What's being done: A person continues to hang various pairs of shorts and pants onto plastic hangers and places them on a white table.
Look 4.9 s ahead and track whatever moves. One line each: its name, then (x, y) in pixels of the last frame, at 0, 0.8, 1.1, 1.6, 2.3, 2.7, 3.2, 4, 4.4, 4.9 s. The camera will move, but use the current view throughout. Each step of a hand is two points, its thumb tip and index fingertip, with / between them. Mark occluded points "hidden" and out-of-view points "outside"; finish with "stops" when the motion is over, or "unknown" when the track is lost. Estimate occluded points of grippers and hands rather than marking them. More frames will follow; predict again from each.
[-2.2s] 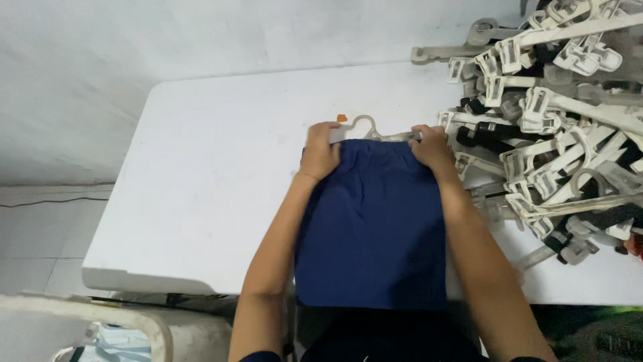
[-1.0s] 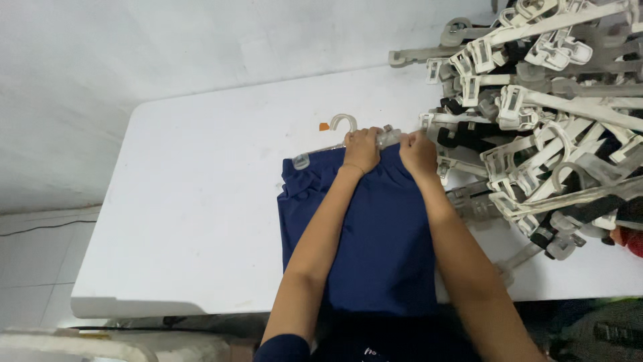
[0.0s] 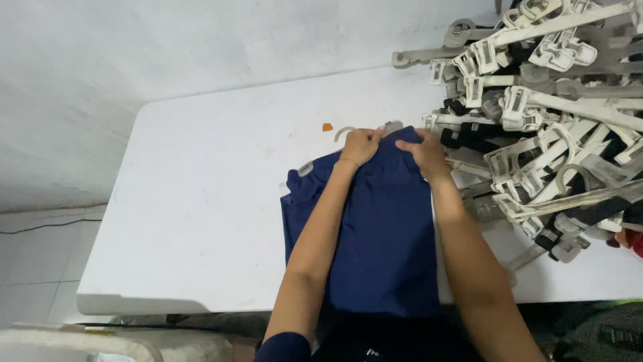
left hand: (384, 127)/(382, 141) (386, 140)/(386, 142) (381, 150)/(386, 137) (364, 155)/(358, 152) (363, 173)/(341, 159) (370, 159)/(361, 150) (371, 153)/(366, 149) (372, 153)/(371, 150) (370, 152)/(372, 147) (382, 156)/(380, 150)
right hand: (391, 143)/(403, 137) (411, 148)/(408, 144) (407, 140)/(406, 129) (400, 141)/(402, 133) (395, 142)/(394, 135) (396, 141)/(396, 134) (399, 147)/(409, 139) (408, 142)/(414, 138) (395, 146)/(408, 130) (394, 157)/(388, 137)

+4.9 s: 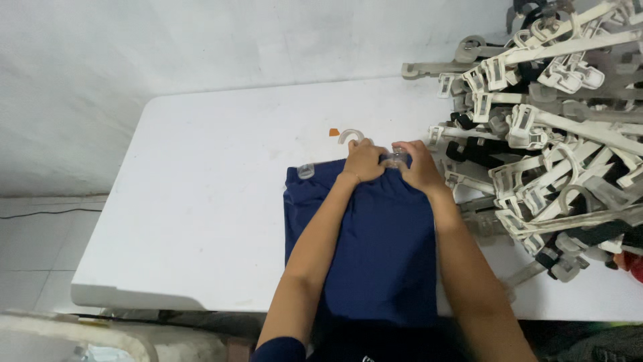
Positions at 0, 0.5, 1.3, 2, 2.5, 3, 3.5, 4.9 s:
navy blue shorts: (368, 239) (367, 241) (355, 229) (365, 229) (360, 231) (361, 236) (361, 231) (288, 224)
translucent plastic clip hanger: (352, 158) (352, 159) (351, 142) (349, 145) (349, 145) (349, 148) (349, 143) (283, 131)
left hand: (387, 163)/(386, 157) (390, 164)/(387, 158) (419, 333)/(422, 276) (360, 260)/(343, 234) (314, 275)/(299, 275) (326, 298)/(297, 268) (449, 313)/(453, 310) (230, 301)/(208, 292)
right hand: (399, 165)/(395, 145) (390, 174)/(395, 155) (389, 146)/(392, 147) (373, 150)/(379, 137) (298, 174)/(295, 162) (321, 167)/(315, 155) (390, 151)/(386, 147) (319, 142)/(317, 129)

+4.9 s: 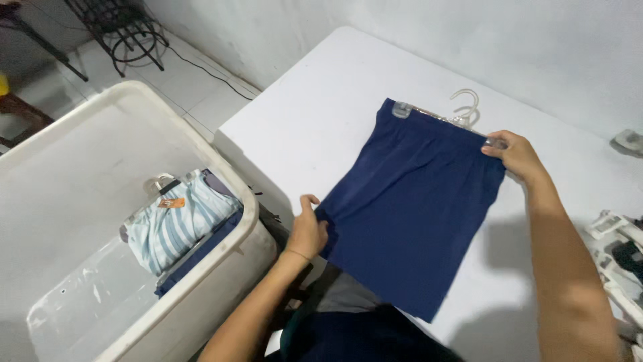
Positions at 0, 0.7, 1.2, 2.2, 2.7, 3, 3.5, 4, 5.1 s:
navy blue shorts: (407, 201) (333, 107) (330, 100) (363, 112) stops
translucent plastic clip hanger: (450, 121) (374, 49) (372, 43) (416, 72) hidden hidden hidden hidden hidden
left hand: (325, 225)/(316, 205) (273, 128)/(256, 116) (331, 124)/(299, 112) (372, 139)/(347, 115) (490, 318)/(499, 276) outside outside outside outside
right hand: (479, 151)/(485, 138) (392, 74)/(400, 68) (392, 67)/(405, 62) (360, 219)/(364, 203) (477, 340)/(469, 327) outside outside outside outside

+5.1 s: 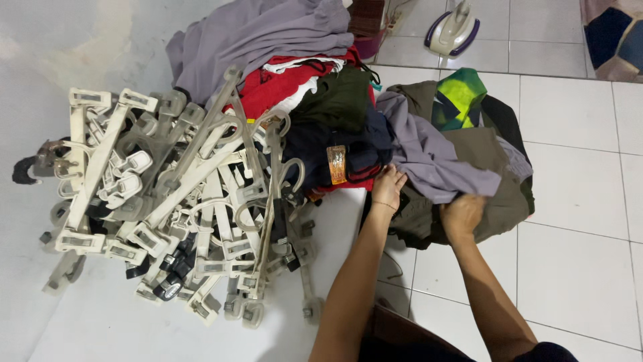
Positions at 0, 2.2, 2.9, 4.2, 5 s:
olive-brown shorts with tags: (467, 196) (389, 153) (343, 201) outside outside
left hand: (392, 164)/(389, 164) (354, 194)/(346, 174) (321, 272)/(315, 269) outside outside
right hand: (452, 203)/(469, 198) (384, 147)/(386, 160) (351, 130)/(351, 112) (282, 276)/(255, 269) outside

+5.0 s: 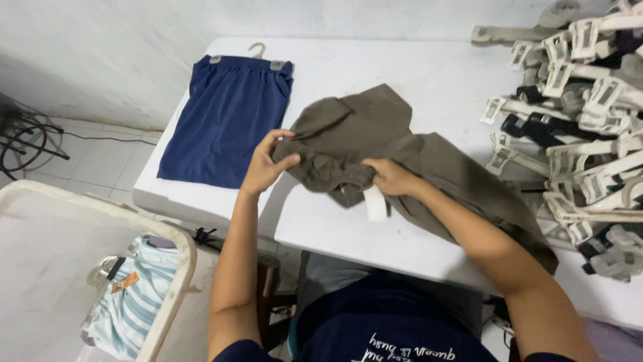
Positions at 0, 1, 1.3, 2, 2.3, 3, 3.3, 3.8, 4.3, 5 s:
olive-brown shorts with tags: (402, 161) (367, 156) (380, 194) (355, 162) (389, 144) (387, 195) (378, 178) (375, 179) (361, 159) (367, 175)
left hand: (301, 159)/(293, 137) (319, 40)/(311, 18) (387, 135)/(383, 115) (282, 66)/(269, 75) (290, 110)/(260, 84) (302, 120)/(297, 83) (327, 102)/(316, 81) (384, 235)/(388, 232) (289, 122)/(296, 126) (303, 115)/(310, 118)
right hand: (371, 176)/(356, 165) (406, 124)/(445, 38) (402, 125)/(410, 96) (446, 136)/(440, 118) (583, 89)/(589, 57) (534, 102)/(538, 57) (442, 101)/(462, 79) (406, 170)/(413, 171) (387, 213)/(389, 189) (439, 117)/(455, 111)

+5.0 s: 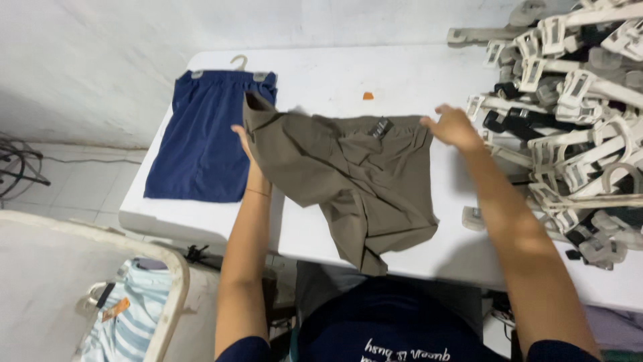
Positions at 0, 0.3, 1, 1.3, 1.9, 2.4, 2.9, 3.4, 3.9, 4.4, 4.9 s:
olive-brown shorts with tags: (357, 181) (367, 186) (364, 157) (368, 156) (367, 146) (373, 166) (377, 195) (381, 189) stops
left hand: (289, 127)/(296, 129) (316, 141)/(319, 141) (352, 243)/(340, 212) (323, 192)/(322, 189) (344, 182)/(335, 151) (300, 209)/(300, 187) (316, 270)/(319, 267) (295, 125)/(285, 139) (343, 260)/(356, 233) (366, 196)/(353, 196) (345, 165)/(335, 153)
right hand: (422, 120)/(437, 113) (422, 129)/(420, 124) (404, 219)/(397, 208) (432, 163)/(436, 162) (419, 145)/(408, 138) (471, 188)/(454, 186) (460, 230)/(446, 227) (395, 149)/(398, 139) (397, 199)/(380, 173) (370, 205)/(379, 163) (397, 170)/(400, 174)

